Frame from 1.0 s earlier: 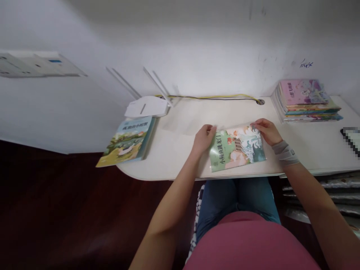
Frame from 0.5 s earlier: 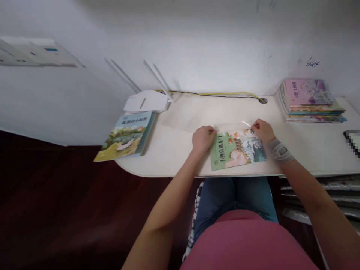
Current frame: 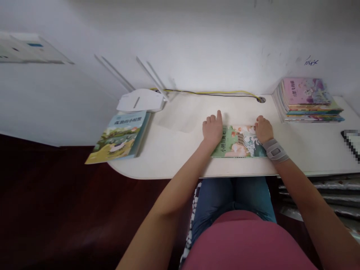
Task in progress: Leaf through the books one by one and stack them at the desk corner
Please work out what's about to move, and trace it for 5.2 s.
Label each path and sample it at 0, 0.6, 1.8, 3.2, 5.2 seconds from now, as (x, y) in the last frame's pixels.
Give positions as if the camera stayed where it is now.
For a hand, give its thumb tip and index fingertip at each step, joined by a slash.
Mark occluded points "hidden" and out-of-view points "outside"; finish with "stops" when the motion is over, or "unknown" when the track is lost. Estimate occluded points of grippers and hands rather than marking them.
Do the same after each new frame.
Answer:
green picture book: (238, 141) (237, 142) (238, 140) (236, 142) (323, 84)
left hand: (219, 123)/(219, 114) (239, 138)/(235, 126) (215, 128)/(212, 121) (217, 130)/(216, 128) (285, 81)/(280, 82)
right hand: (258, 123)/(257, 121) (236, 132)/(233, 124) (243, 132)/(242, 127) (253, 127)/(259, 134) (260, 122)/(258, 125)

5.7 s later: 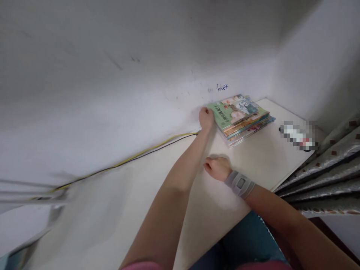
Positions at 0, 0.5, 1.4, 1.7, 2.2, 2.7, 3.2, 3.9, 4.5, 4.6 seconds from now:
light blue picture book: (20, 260) (20, 260) (20, 260) (20, 260) (20, 260) (20, 260) (20, 260) outside outside outside
clear plastic book cover: hidden hidden (89, 240) (103, 203) (155, 222) (187, 208) (190, 209) (185, 209) stops
left hand: (211, 111)/(210, 112) (209, 110)/(207, 110) (71, 242)/(84, 242) (92, 231)/(116, 203) outside/(105, 242) outside/(126, 252) (153, 255)/(149, 237) outside outside outside
right hand: (206, 165)/(207, 165) (207, 163)/(210, 165) (211, 163)/(214, 164) (150, 237)/(159, 192) (174, 257)/(168, 224) (227, 198)/(215, 195) (231, 204)/(224, 194) (233, 203)/(228, 188) (220, 209)/(216, 195) (221, 208)/(216, 195)

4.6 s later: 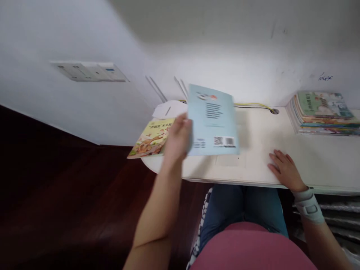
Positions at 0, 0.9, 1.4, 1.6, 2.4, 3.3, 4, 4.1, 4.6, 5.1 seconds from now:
light blue picture book: (212, 121) (231, 145) (229, 145) (228, 145) (241, 141) (243, 146) (241, 147) (239, 147) (242, 149) (242, 149)
clear plastic book cover: (247, 150) (247, 150) (247, 150) (247, 150) (249, 142) (251, 147) (252, 149) (252, 149) (251, 149) (251, 152)
left hand: (192, 120)/(192, 117) (214, 148)/(216, 145) (213, 149)/(216, 148) (203, 147)/(210, 145) (257, 155)/(267, 145) (268, 163)/(274, 156) (266, 163)/(272, 156) (265, 162)/(270, 155) (271, 167)/(272, 157) (264, 160)/(260, 145)
right hand: (270, 165)/(269, 155) (247, 166)/(246, 156) (233, 167)/(234, 158) (233, 165)/(234, 160) (271, 158)/(274, 148) (277, 157)/(276, 146) (278, 158)/(276, 146) (279, 157)/(277, 146) (275, 158)/(276, 148) (274, 163)/(278, 152)

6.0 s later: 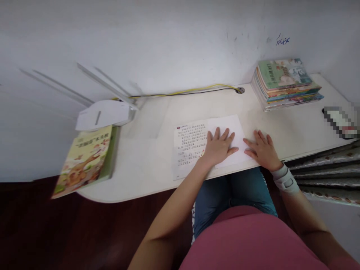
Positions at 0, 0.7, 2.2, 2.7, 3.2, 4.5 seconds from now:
light blue picture book: hidden (213, 142) (220, 142) (219, 142) (216, 142) (221, 141)
clear plastic book cover: (225, 142) (225, 140) (223, 141) (219, 142) (216, 142) (220, 141)
right hand: (245, 151)/(244, 139) (254, 151)/(253, 138) (254, 152)/(251, 141) (249, 153)/(244, 144) (212, 171)/(213, 145) unknown

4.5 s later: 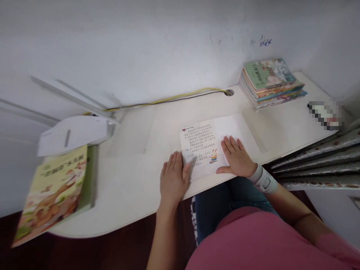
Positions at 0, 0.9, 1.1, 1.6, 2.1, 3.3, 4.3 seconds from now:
light blue picture book: (216, 146) (216, 145) (216, 144) (217, 144) (220, 143) (208, 138) (237, 137)
clear plastic book cover: (215, 146) (215, 145) (215, 145) (216, 145) (217, 145) (191, 143) (206, 148)
left hand: (187, 165)/(180, 153) (181, 167)/(183, 154) (182, 169)/(183, 154) (186, 165)/(185, 154) (187, 163)/(185, 154) (188, 142)/(186, 147) (229, 155)/(220, 145)

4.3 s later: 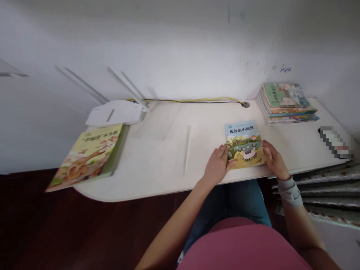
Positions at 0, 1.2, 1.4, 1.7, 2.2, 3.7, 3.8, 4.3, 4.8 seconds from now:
light blue picture book: (245, 145) (238, 146) (234, 147) (235, 146) (235, 146) (236, 151) stops
clear plastic book cover: (217, 149) (205, 151) (204, 152) (205, 151) (210, 149) (210, 153) (210, 153) (210, 154) (213, 152)
left hand: (235, 160)/(229, 149) (207, 153)/(200, 140) (211, 156)/(201, 140) (212, 158)/(202, 141) (208, 135)/(206, 128) (206, 135)/(206, 133) (205, 134)/(206, 131) (204, 133)/(205, 131) (203, 132)/(203, 129)
right hand: (264, 150)/(259, 143) (217, 142)/(211, 133) (211, 145)/(205, 135) (217, 128)/(221, 115) (219, 131)/(222, 122) (220, 136)/(223, 130) (221, 136)/(224, 130) (220, 137)/(223, 131) (215, 140)/(219, 124)

